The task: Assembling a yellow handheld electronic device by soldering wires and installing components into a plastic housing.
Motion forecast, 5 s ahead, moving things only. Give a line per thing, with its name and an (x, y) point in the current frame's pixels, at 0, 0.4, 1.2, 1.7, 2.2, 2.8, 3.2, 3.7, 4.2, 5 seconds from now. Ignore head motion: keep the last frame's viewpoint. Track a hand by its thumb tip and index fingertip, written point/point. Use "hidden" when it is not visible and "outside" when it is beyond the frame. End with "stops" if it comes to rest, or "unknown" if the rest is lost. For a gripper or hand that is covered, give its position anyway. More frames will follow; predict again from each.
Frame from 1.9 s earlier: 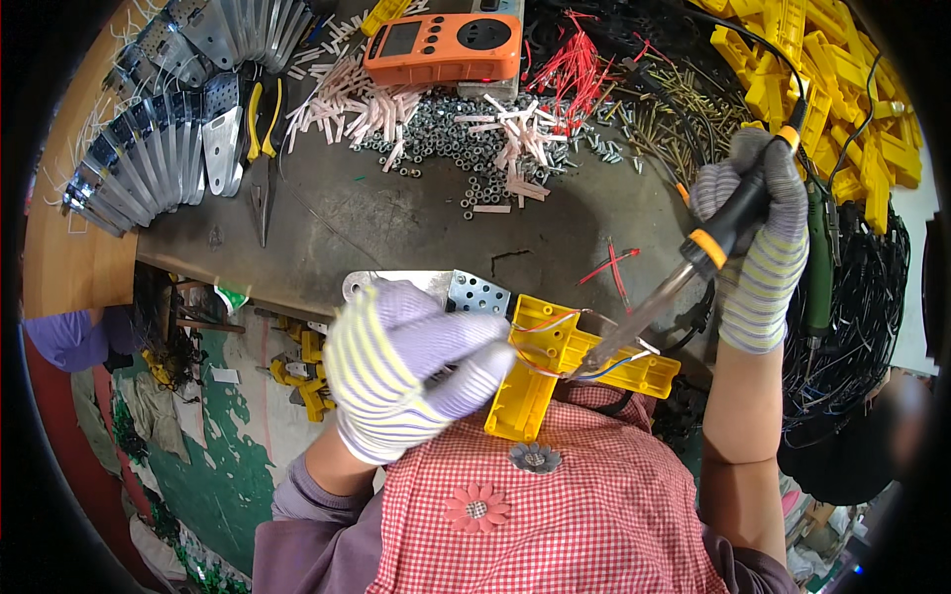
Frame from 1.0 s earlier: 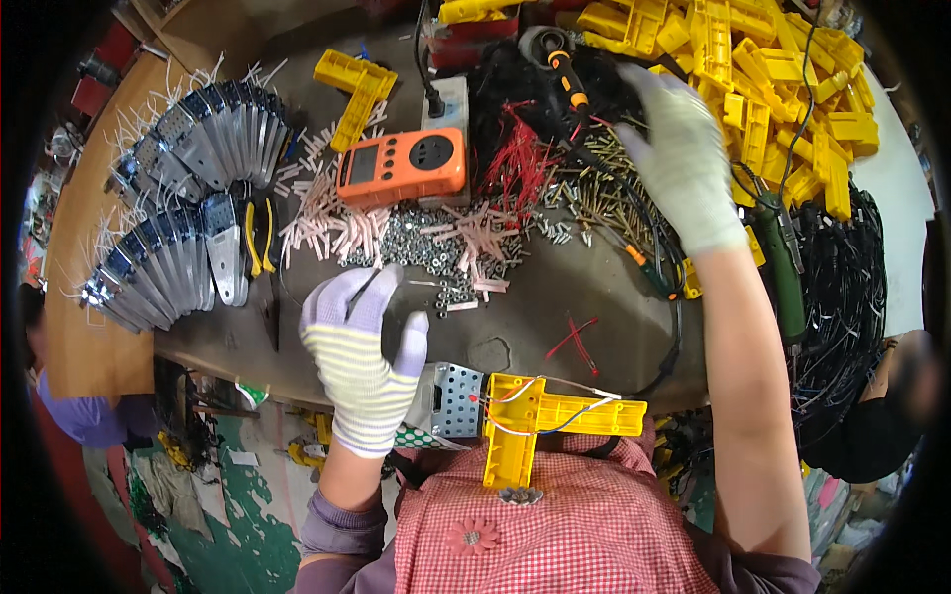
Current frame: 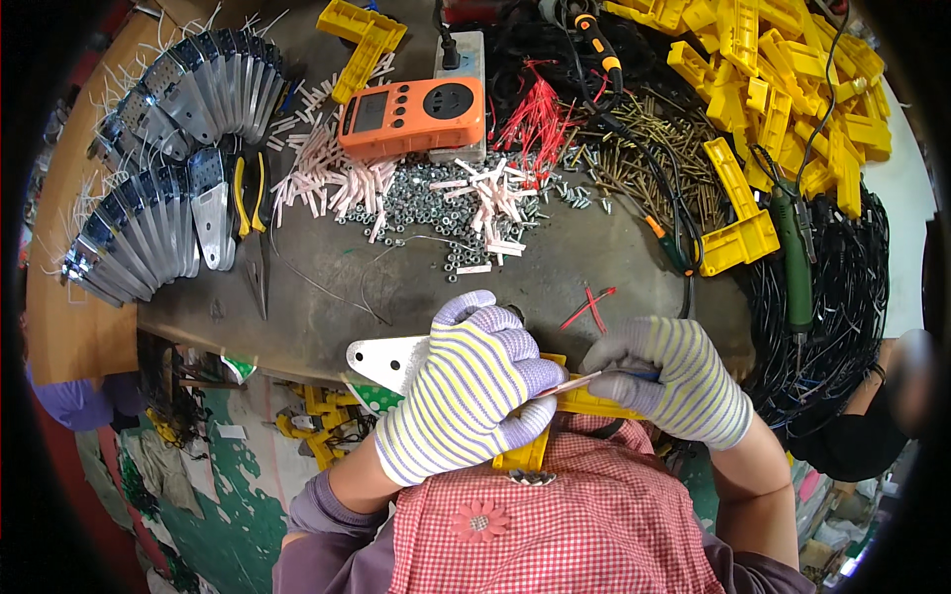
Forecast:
yellow device housing with metal plate: (547, 383) (541, 385) (539, 377) (537, 373) (542, 375) (552, 383) (445, 346) (445, 346) (522, 375) (513, 318)
small green and orange screwdriver: (669, 244) (669, 244) (669, 244) (658, 230) (733, 373) hidden hidden hidden (655, 133) (655, 133)
red twist ties: (591, 304) (591, 304) (591, 304) (591, 304) (591, 304) (591, 304) (591, 304) (591, 304) (580, 307) (570, 215)
black power cord: (689, 290) (689, 290) (689, 290) (689, 290) (689, 290) (689, 290) (689, 290) (689, 290) (689, 290) (695, 238)
left hand: (538, 409)/(549, 381) (521, 381)/(560, 343) (512, 366)/(571, 294) (522, 364)/(569, 294) (529, 368)/(576, 301) (541, 366)/(597, 302) (773, 448)/(714, 405) (461, 388)/(470, 304) (470, 410)/(490, 326) (579, 387)/(575, 329)
right hand: (590, 390)/(594, 373) (592, 384)/(587, 370) (586, 397)/(591, 377) (670, 245)/(676, 225) (733, 400)/(738, 362) (619, 400)/(640, 379) (590, 387)/(591, 374) (708, 201)/(702, 184) (589, 296)/(583, 282) (639, 338)/(647, 301)

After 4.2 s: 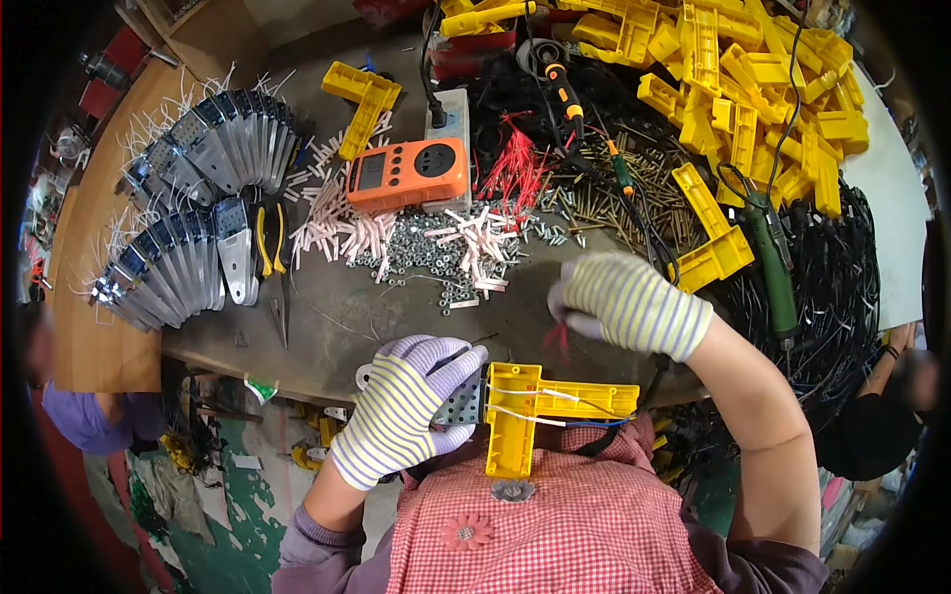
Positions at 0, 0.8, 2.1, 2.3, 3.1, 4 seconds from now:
yellow device housing with metal plate: (511, 395) (495, 343) (485, 352) (481, 360) (488, 351) (485, 353)
yellow plastic housing cover: (713, 241) (713, 241) (713, 241) (713, 241) (713, 241) (738, 251)
red twist ties: (560, 333) (544, 252) stops
left hand: (466, 427)/(480, 352) (554, 399)/(543, 348) (502, 415)/(502, 388) (499, 452)/(495, 417) (514, 443)/(506, 409) (510, 443)/(501, 400)
right hand: (571, 323)/(565, 310) (613, 356)/(619, 322) (548, 378)/(531, 355) (546, 376)/(532, 358) (544, 370)/(518, 352) (748, 202)/(764, 147)

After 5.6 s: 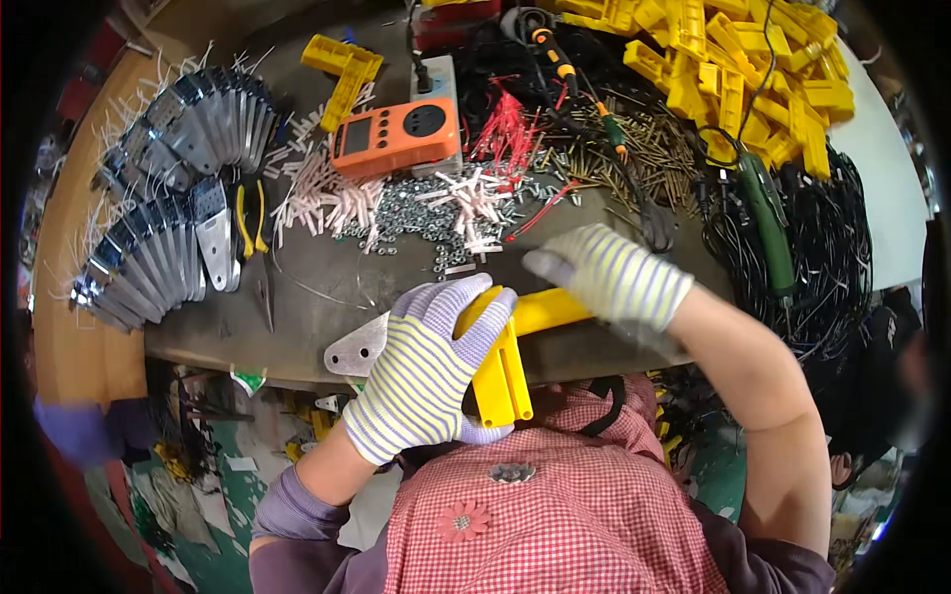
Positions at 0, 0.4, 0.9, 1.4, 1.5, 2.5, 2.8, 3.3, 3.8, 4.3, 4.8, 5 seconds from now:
yellow device housing with metal plate: (475, 330) (487, 325) (518, 313) (499, 313) (498, 314) (509, 323) (516, 333) (504, 333) (502, 339) (512, 326) (496, 324) (496, 324)
yellow plastic housing cover: (502, 330) (518, 331) (601, 306) (582, 316) (582, 317) (536, 320) (537, 329) (528, 339) (523, 346) (527, 326) (517, 326) (517, 326)
left hand: (502, 424)/(512, 297) (504, 422)/(525, 299) (637, 395)/(646, 280) (618, 387)/(637, 307) (614, 379)/(632, 304) (604, 231)/(602, 220) (556, 287)/(556, 273) (562, 293)/(586, 269) (569, 298)/(571, 280) (563, 309)/(569, 291) (528, 227)/(527, 214) (509, 210)/(505, 199)
right hand: (534, 269)/(546, 270) (541, 259)/(562, 270) (590, 266)/(595, 246) (611, 214)/(612, 218) (612, 212)/(613, 215) (597, 354)/(590, 338) (588, 360)/(577, 344) (610, 264)/(609, 248) (552, 194)/(552, 182) (636, 308)/(627, 298) (591, 405)/(582, 394) (575, 420)/(569, 408)

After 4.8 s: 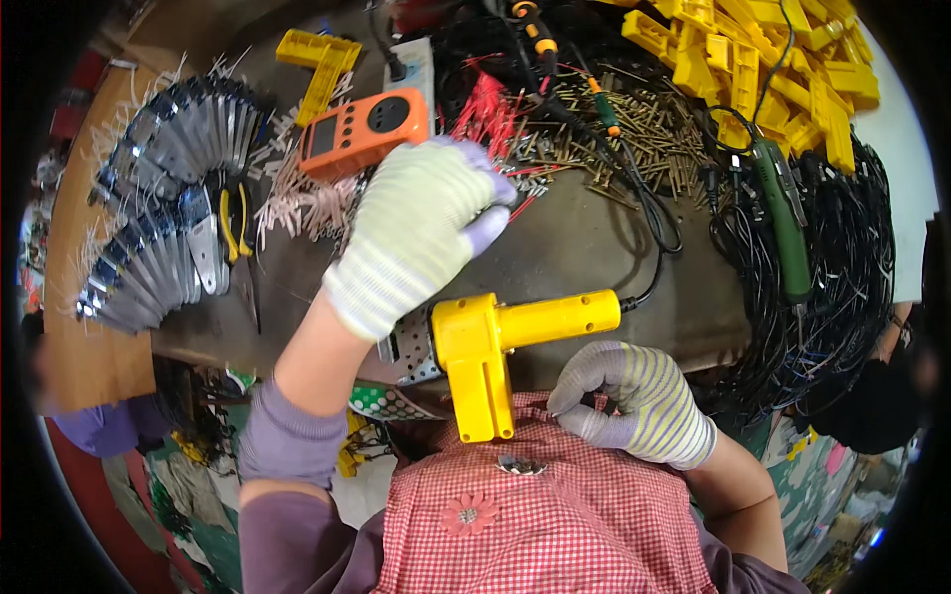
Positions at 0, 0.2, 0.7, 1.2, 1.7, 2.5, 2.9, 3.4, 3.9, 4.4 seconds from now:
yellow plastic housing cover: (486, 336) (486, 336) (486, 336) (489, 338) (488, 340) (484, 342) (486, 359) (516, 343) stops
green electric screwdriver: (785, 220) (785, 220) (785, 220) (785, 220) (785, 220) (785, 220) (785, 220) (785, 220) (822, 188) (777, 266)
left hand: (500, 225)/(498, 211) (487, 203)/(483, 191) (458, 256)/(461, 233) (470, 306)/(502, 279) (446, 335)/(474, 314) (526, 249)/(526, 238) (571, 319)/(579, 287) (574, 353)/(562, 301) (595, 341)/(571, 307) (590, 344)/(565, 313)
right hand: (563, 423)/(555, 410) (545, 436)/(541, 423) (530, 451)/(514, 431) (493, 456)/(486, 440) (571, 211)/(561, 191) (600, 219)/(586, 195) (624, 347)/(638, 297) (663, 321)/(659, 286) (832, 228)/(837, 176) (720, 325)/(672, 196)

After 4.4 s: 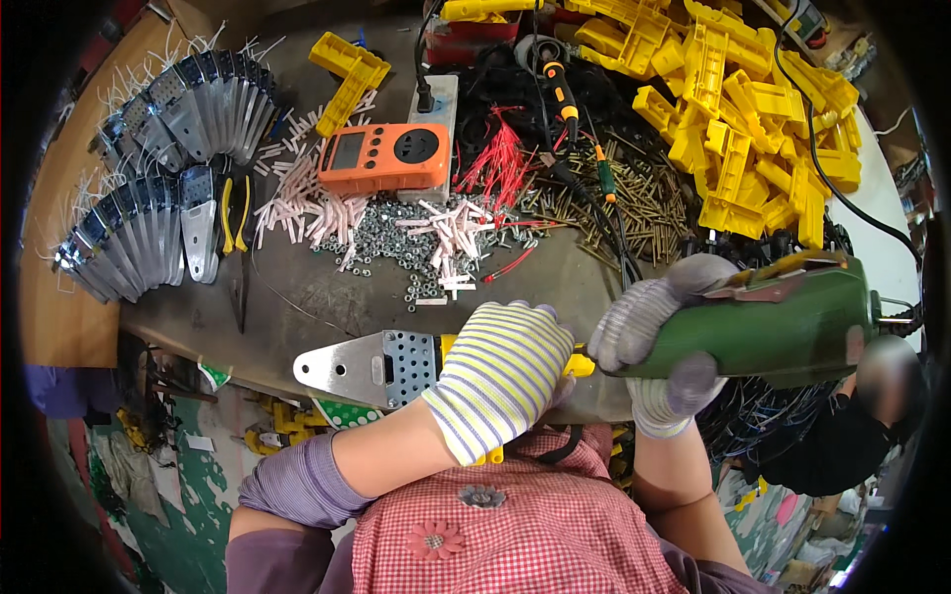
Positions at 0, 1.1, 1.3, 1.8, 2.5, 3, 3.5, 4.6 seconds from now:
yellow device housing with metal plate: (461, 364) (462, 352) (480, 314) (494, 313) (500, 309) (512, 378) (516, 378) (483, 371)
yellow plastic housing cover: (498, 371) (493, 361) (514, 320) (525, 316) (531, 310) (536, 383) (534, 381) (505, 372)
green electric screwdriver: (743, 330) (732, 377) (764, 500) (708, 438) (639, 495) (778, 514) (635, 320) (690, 356)
left hand: (566, 386)/(546, 356) (557, 363)/(552, 340) (573, 318)/(557, 291) (570, 291)/(563, 282) (583, 304)/(572, 284) (554, 377)/(556, 308) (497, 424)/(483, 334) (395, 299)/(390, 296)
right hand: (696, 371)/(664, 266) (644, 433)/(679, 310) (649, 498)/(649, 346) (573, 465)/(571, 386) (548, 486)/(560, 448) (771, 517)/(663, 496) (511, 433)/(521, 293) (763, 334)/(733, 311)

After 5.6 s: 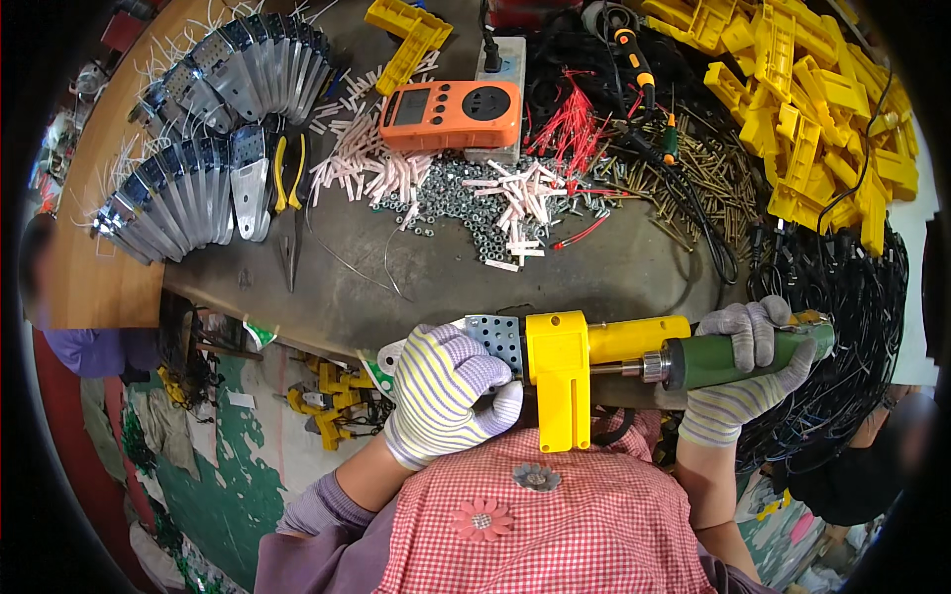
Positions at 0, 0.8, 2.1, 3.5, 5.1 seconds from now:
green electric screwdriver: (731, 356) (732, 351) (742, 312) (729, 305) (720, 309)
yellow-handled pliers: (288, 205) (288, 205) (288, 205) (288, 205) (264, 173)
left hand: (514, 384)/(501, 376) (512, 386)/(511, 366) (469, 290)/(463, 280) (502, 347)/(499, 318) (268, 182)/(272, 174)
right hand: (816, 342)/(787, 317) (814, 335)/(783, 313) (824, 296)/(796, 261) (798, 284)/(779, 259) (785, 292)/(771, 249)

